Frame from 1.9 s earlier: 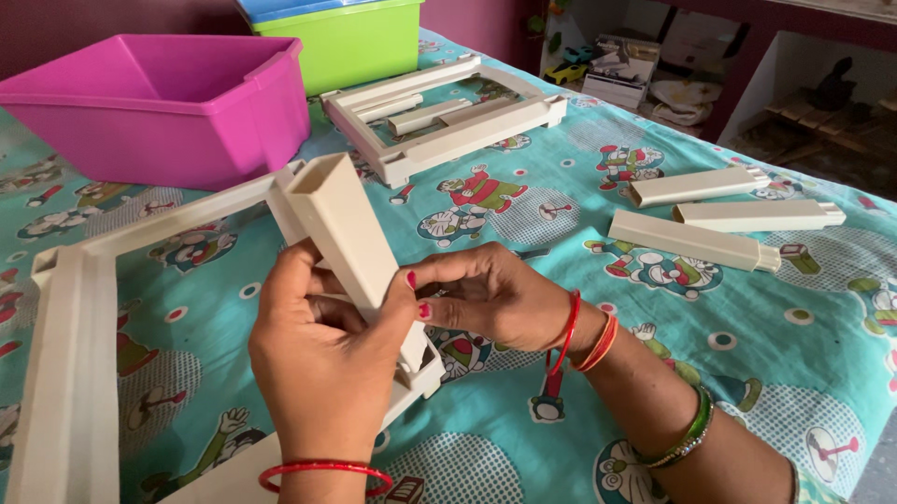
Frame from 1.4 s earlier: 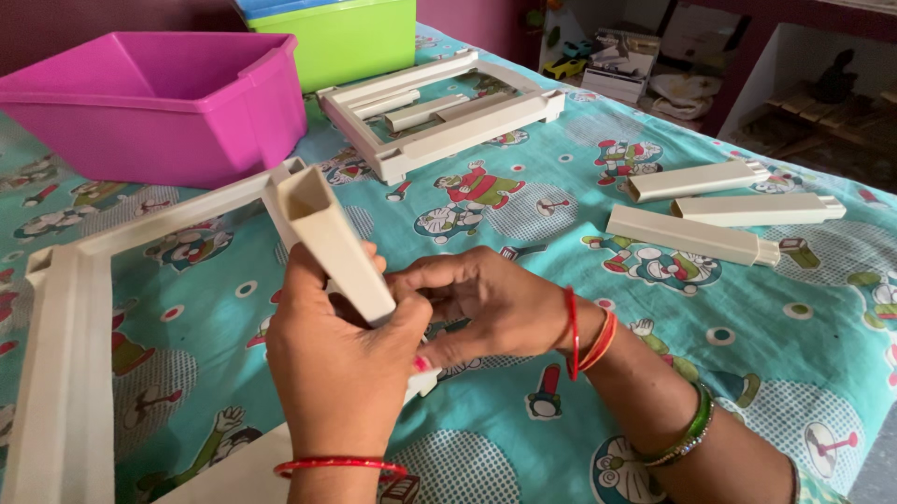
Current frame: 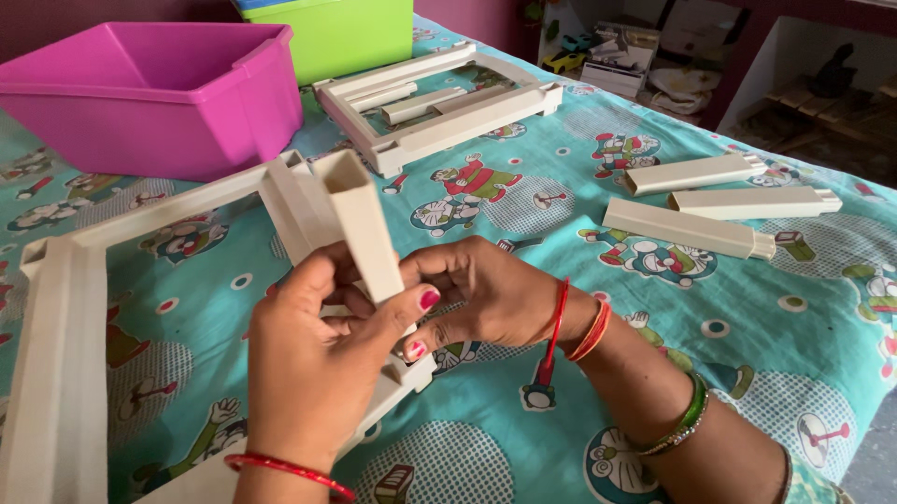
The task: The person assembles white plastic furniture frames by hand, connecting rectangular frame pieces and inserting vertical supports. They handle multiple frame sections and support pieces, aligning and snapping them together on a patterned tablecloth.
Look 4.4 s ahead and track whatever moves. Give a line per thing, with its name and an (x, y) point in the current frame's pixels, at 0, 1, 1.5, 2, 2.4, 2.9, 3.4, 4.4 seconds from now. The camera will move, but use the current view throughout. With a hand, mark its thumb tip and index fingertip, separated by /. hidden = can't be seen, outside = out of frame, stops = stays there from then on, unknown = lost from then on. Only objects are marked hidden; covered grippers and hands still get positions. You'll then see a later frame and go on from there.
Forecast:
white plastic support tube: (371, 245) (402, 275) (398, 290) (408, 288) stops
white plastic support tube: (687, 228) (687, 228) (687, 228) (687, 228) (687, 228) (687, 228) (693, 247) (649, 227)
left hand: (417, 293)/(394, 265) (447, 319)/(407, 288) (455, 330)/(378, 270) (529, 292)/(460, 251) (624, 282)/(592, 205) (627, 268)/(595, 206) (614, 275)/(592, 218) (647, 230)/(580, 171)
right hand: (412, 353)/(375, 304) (436, 363)/(395, 317) (442, 408)/(394, 325) (524, 346)/(518, 249) (618, 292)/(621, 226) (626, 274)/(633, 214) (628, 266)/(623, 221) (672, 262)/(680, 127)

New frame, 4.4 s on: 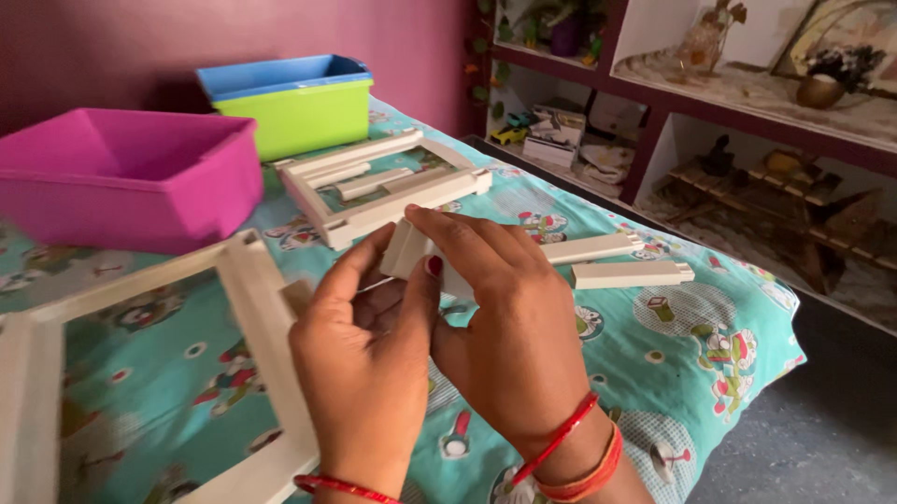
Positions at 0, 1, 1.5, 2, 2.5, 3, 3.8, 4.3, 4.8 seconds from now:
white plastic support tube: (437, 266) outside outside outside outside outside outside outside outside
left hand: (428, 267)/(399, 229) outside outside outside/(47, 439) outside/(47, 414) outside/(44, 425) outside/(55, 431) outside/(51, 443) outside/(58, 463)
right hand: (432, 286)/(410, 208) outside outside outside outside outside outside outside outside

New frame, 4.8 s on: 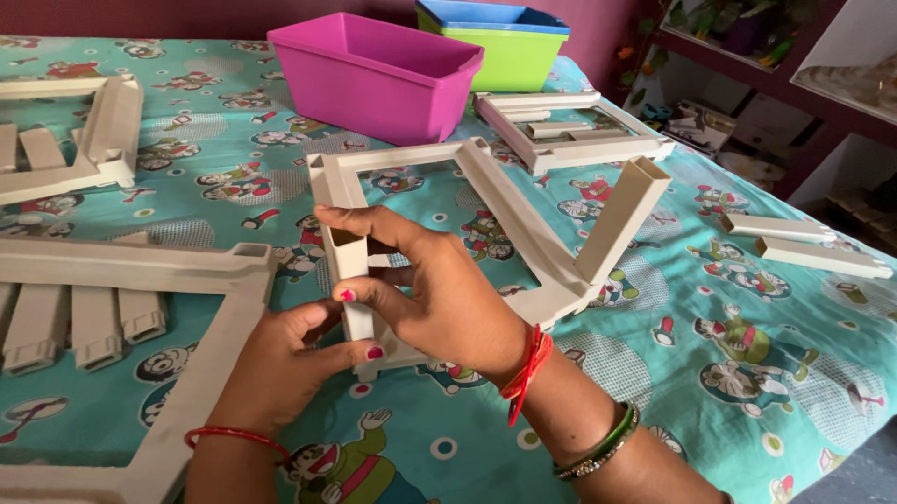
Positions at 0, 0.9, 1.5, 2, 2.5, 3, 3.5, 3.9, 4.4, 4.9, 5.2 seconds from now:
white plastic support tube: (352, 283) (342, 303) hidden hidden hidden hidden hidden hidden hidden hidden hidden
white plastic support tube: (778, 227) (778, 227) (778, 227) (778, 227) (778, 227) (778, 227) (771, 241) (782, 231) (762, 128) (684, 48) (611, 63)
left hand: (367, 351)/(364, 322) (393, 315)/(297, 199) (813, 258)/(836, 158) (849, 251)/(843, 184) (786, 259)/(776, 203) (744, 262)/(742, 213) (749, 277)/(716, 227) (736, 251)/(707, 230) (758, 140)/(721, 116) (671, 81)/(616, 26) (559, 137)/(518, 74)
right hand: (349, 288)/(314, 211) (413, 317)/(410, 172) (818, 276)/outside (861, 264)/outside (798, 259)/(807, 206) (749, 263)/(746, 227) (752, 280)/(750, 259) (742, 260)/(731, 232) (759, 165)/(740, 124) (673, 100)/(657, 15) (597, 114)/(576, 54)

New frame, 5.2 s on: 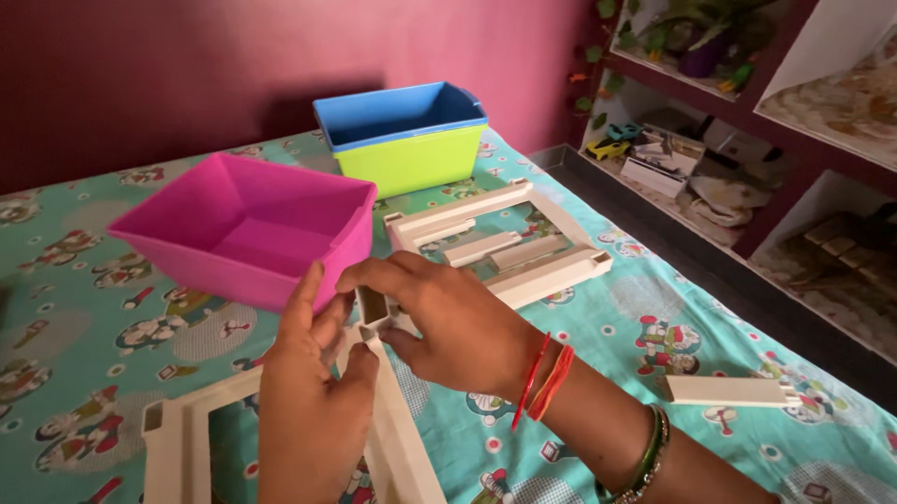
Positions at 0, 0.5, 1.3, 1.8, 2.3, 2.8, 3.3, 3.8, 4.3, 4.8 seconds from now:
white plastic support tube: (373, 308) (347, 327) (354, 336) (353, 324) (350, 324) (359, 319) (357, 315) (357, 322) (357, 309) (357, 309)
left hand: (366, 352)/(313, 269) (361, 361)/(333, 302) (364, 345)/(344, 319) (365, 349)/(353, 315) (366, 351)/(356, 328) (368, 350)/(361, 325) (367, 349)/(359, 325) (368, 362)/(346, 322) (371, 339)/(333, 279) (506, 324)/(472, 264)
right hand: (392, 340)/(343, 281) (348, 336)/(303, 295) (359, 340)/(323, 314) (339, 328)/(323, 288) (341, 335)/(319, 290) (349, 317)/(319, 274) (344, 325)/(325, 280) (342, 329)/(322, 267) (383, 330)/(365, 248) (535, 321)/(522, 226)

